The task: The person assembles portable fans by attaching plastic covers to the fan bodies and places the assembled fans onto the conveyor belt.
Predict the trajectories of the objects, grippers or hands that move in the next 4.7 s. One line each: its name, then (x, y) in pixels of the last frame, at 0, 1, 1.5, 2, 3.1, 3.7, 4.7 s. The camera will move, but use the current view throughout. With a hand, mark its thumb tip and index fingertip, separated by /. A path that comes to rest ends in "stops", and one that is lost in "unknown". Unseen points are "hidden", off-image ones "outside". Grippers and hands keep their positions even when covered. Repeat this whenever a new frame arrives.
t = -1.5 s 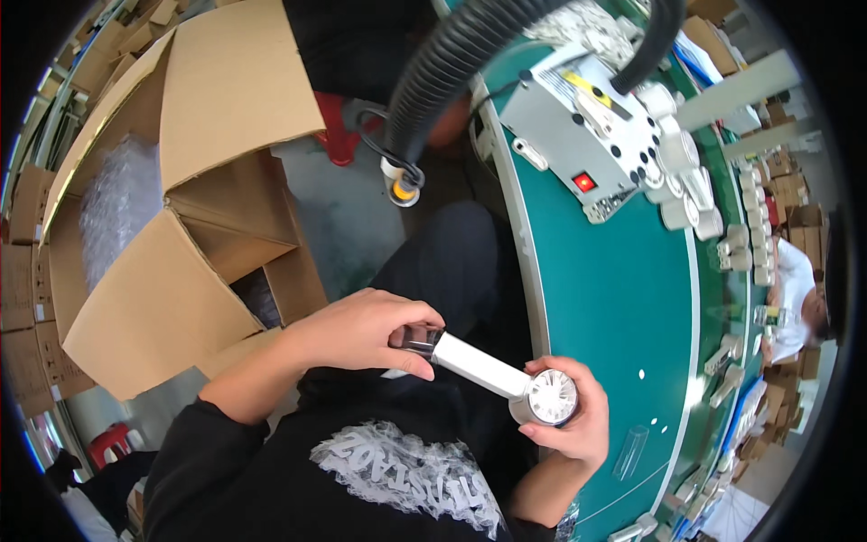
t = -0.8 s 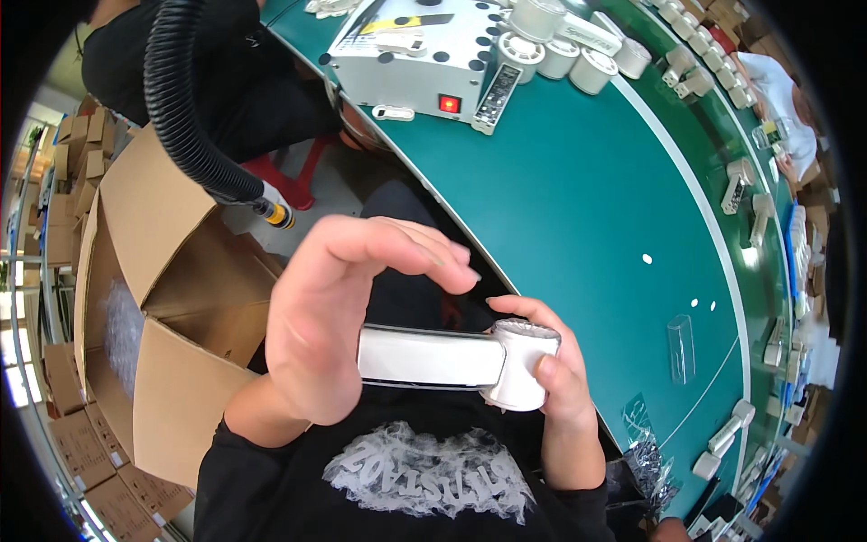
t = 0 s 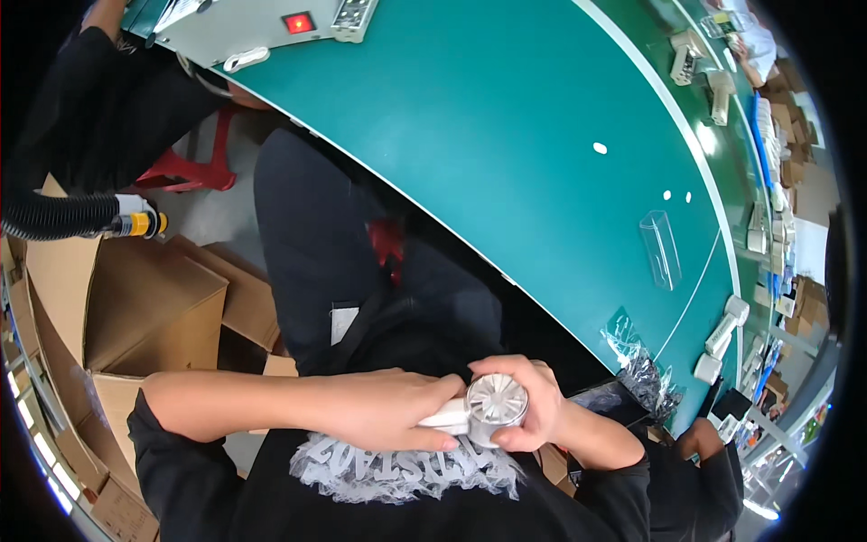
white handheld fan: (474, 411) (767, 304) (633, 2) outside stops
white handheld fan: hidden outside outside outside (406, 252) (182, 233) (475, 283)
clear plastic cover: (660, 249) (672, 266) (271, 243) hidden (246, 274) (181, 267) (325, 288)
left hand: (453, 449)/(442, 412) (675, 267)/(700, 233) (274, 225)/(270, 195) (198, 213)/(184, 207) (216, 272)/(243, 211) (140, 276)/(162, 197) (354, 313)/(335, 244)
right hand: (487, 434)/(477, 367) (789, 338)/(779, 307) (627, 0)/(656, 16) outside (440, 272)/(462, 205) (235, 254)/(203, 214) (531, 349)/(505, 257)

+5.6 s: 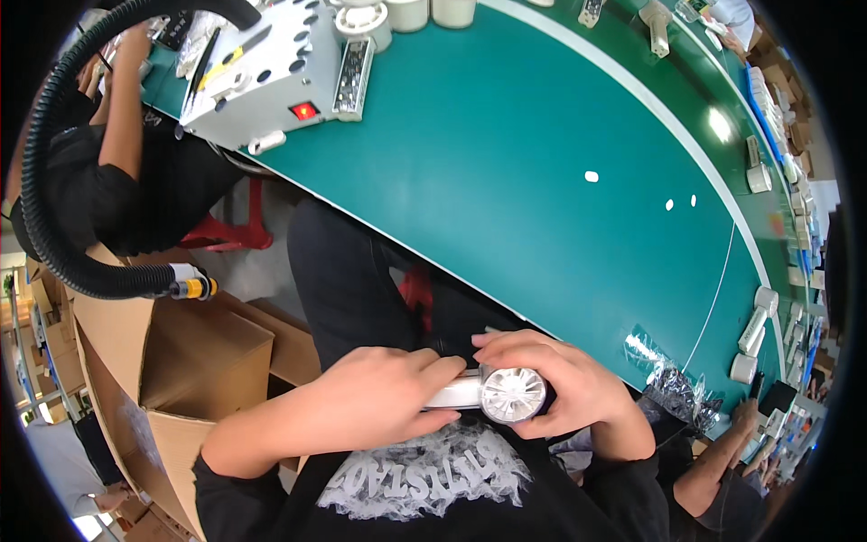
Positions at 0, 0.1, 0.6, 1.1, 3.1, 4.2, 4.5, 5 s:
white handheld fan: (488, 393) (487, 404) (509, 420) (648, 43) hidden outside stops
clear plastic cover: (447, 392) (455, 409) (481, 426) hidden hidden hidden hidden hidden
clear plastic bag of covers: hidden hidden hidden hidden (163, 441) (502, 238) (576, 202) (586, 218)
left hand: (450, 421)/(446, 367) (461, 434)/(451, 395) (495, 449)/(485, 406) (499, 194)/(476, 130) (211, 451)/(191, 420) (401, 238)/(527, 218) (503, 209)/(582, 238) (599, 176)/(602, 121)
right hand: (509, 421)/(489, 354) (503, 432)/(483, 364) (510, 452)/(506, 379) (639, 56)/(667, 56) unknown

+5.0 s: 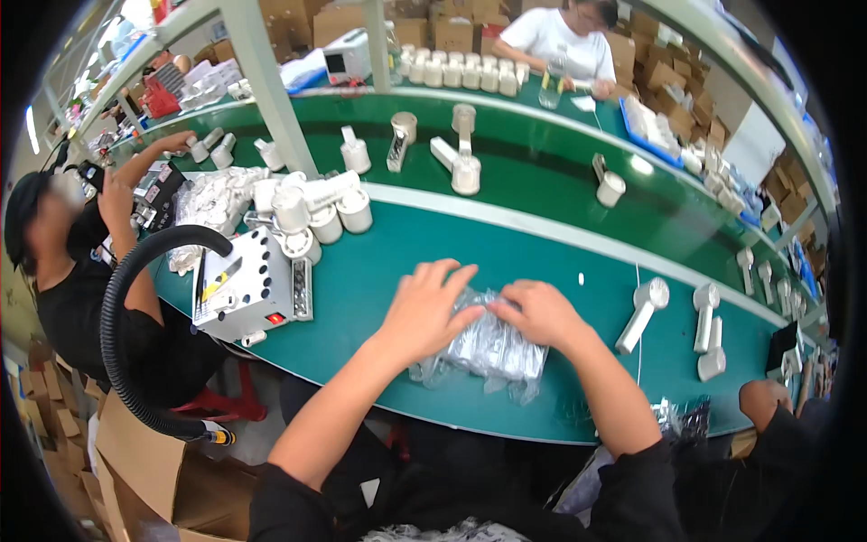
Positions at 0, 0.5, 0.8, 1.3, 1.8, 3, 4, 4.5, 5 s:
white handheld fan: (463, 125) (463, 125) (463, 125) (463, 125) (463, 125) (518, 131) (437, 84) (433, 227) (443, 316)
clear plastic bag of covers: (485, 346) (480, 326) (479, 299) (486, 224) (442, 211) (590, 421) (622, 480) hidden hidden
left hand: (478, 316)/(469, 275) (498, 290)/(476, 291) (493, 248)/(470, 249) (491, 142)/(466, 157) (422, 137)/(414, 138) (488, 150)/(493, 149) (397, 86)/(408, 59) (358, 265)/(340, 183) (401, 359)/(378, 299)
right hand: (496, 309)/(508, 306) (505, 286)/(526, 291) (505, 257)/(532, 257) (490, 164)/(523, 175) (424, 183)/(442, 176) (593, 450)/(607, 430) (617, 489)/(628, 493) (555, 439)/(558, 426) (596, 477)/(597, 467)

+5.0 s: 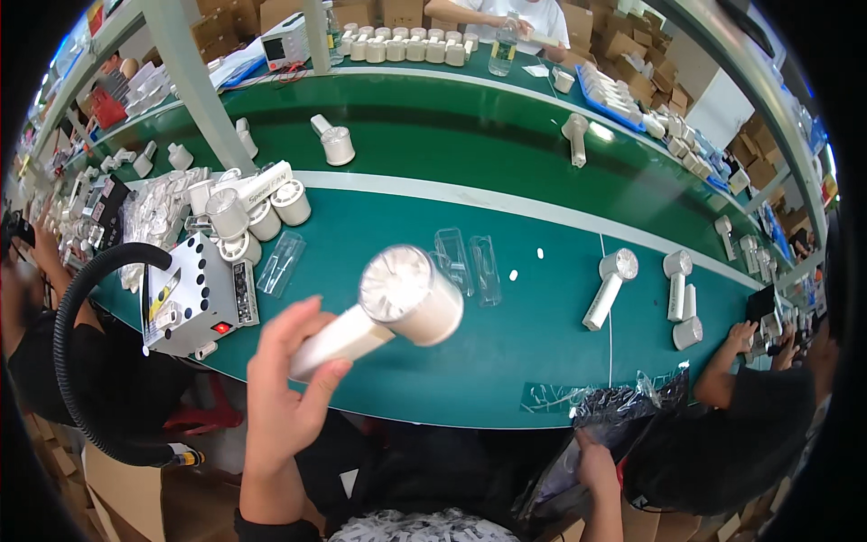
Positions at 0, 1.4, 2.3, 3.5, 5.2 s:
white handheld fan: (379, 316) (361, 494) (228, 440) (371, 467) (450, 514)
left hand: (345, 364)/(310, 301) (225, 436)/(211, 433) (234, 437)/(228, 431) (325, 500)/(308, 477) (439, 531)/(413, 519)
right hand: (578, 452)/(578, 441) (384, 502)/(363, 463) (237, 455)/(234, 432) (362, 505)/(357, 469) (456, 511)/(439, 489)

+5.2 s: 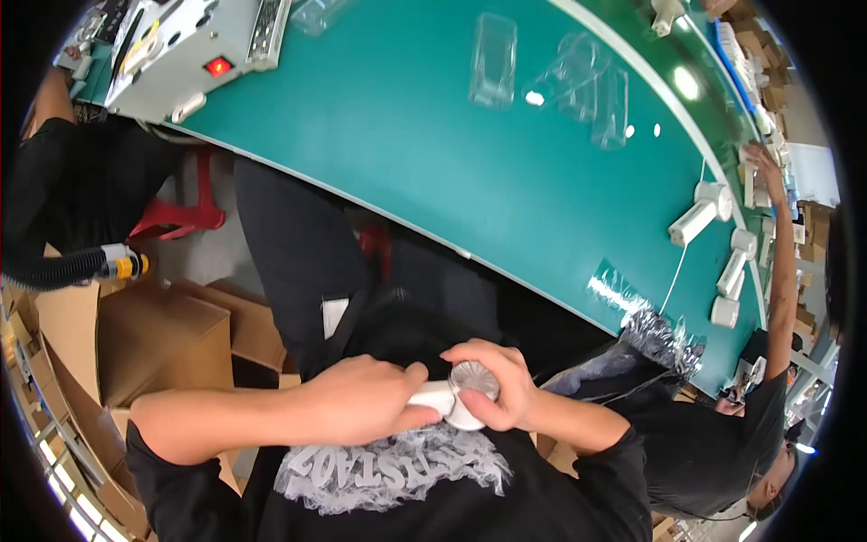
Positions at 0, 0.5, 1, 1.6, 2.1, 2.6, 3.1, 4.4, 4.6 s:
white handheld fan: (454, 397) outside outside stops
white handheld fan: (667, 14) (667, 14) (646, 13) (642, 165) (415, 300) (188, 264) (186, 260) (376, 336) (394, 341)
clear plastic cover: hidden hidden hidden (182, 259) (216, 267) (182, 304) (186, 316) (324, 348) (343, 352)
left hand: (433, 417)/(402, 389) (497, 185)/(464, 74) (385, 224)/(366, 130) (187, 240)/(174, 238) (203, 262)/(206, 243) (150, 308)/(170, 242) (157, 317)/(175, 253) (294, 531)/(202, 345) (315, 538)/(203, 367)
right hand: (459, 393)/(450, 358) (623, 1)/(641, 4) (640, 33)/(638, 21) (673, 153)/(667, 124) (412, 310)/(420, 245) (219, 291)/(194, 248) (214, 283)/(197, 238) (444, 334)/(449, 349) (454, 336)/(460, 366)

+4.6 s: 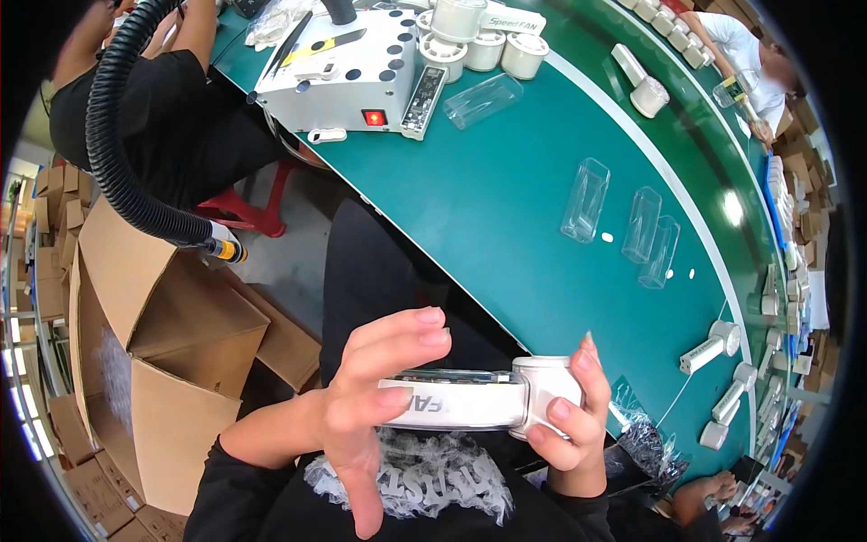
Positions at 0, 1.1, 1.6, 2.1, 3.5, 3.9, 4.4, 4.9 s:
white handheld fan: (490, 400) (476, 439) (472, 459) (592, 412) (691, 142) stops
white handheld fan: (711, 347) (711, 347) (711, 347) (711, 347) (345, 320) (291, 264) (265, 261) (418, 356)
clear plastic cover: (447, 398) (441, 434) (446, 458) (570, 391) hidden hidden hidden hidden
clear plastic cover: (585, 201) (585, 201) (585, 201) (585, 201) (269, 283) (250, 285) (227, 284) (335, 348)
left hand: outside/(395, 385) (451, 458)/(432, 427) (455, 476)/(426, 453) (550, 403)/(547, 329) (255, 257)/(274, 236) (223, 269)/(260, 231) (206, 279)/(231, 241) (362, 373)/(334, 326)
right hand: (510, 409)/(520, 430) (491, 450)/(486, 399) (481, 468)/(475, 431) (634, 428)/(638, 367) (365, 333)/(361, 318) (285, 285)/(319, 256) (260, 263)/(282, 249) (434, 375)/(446, 328)

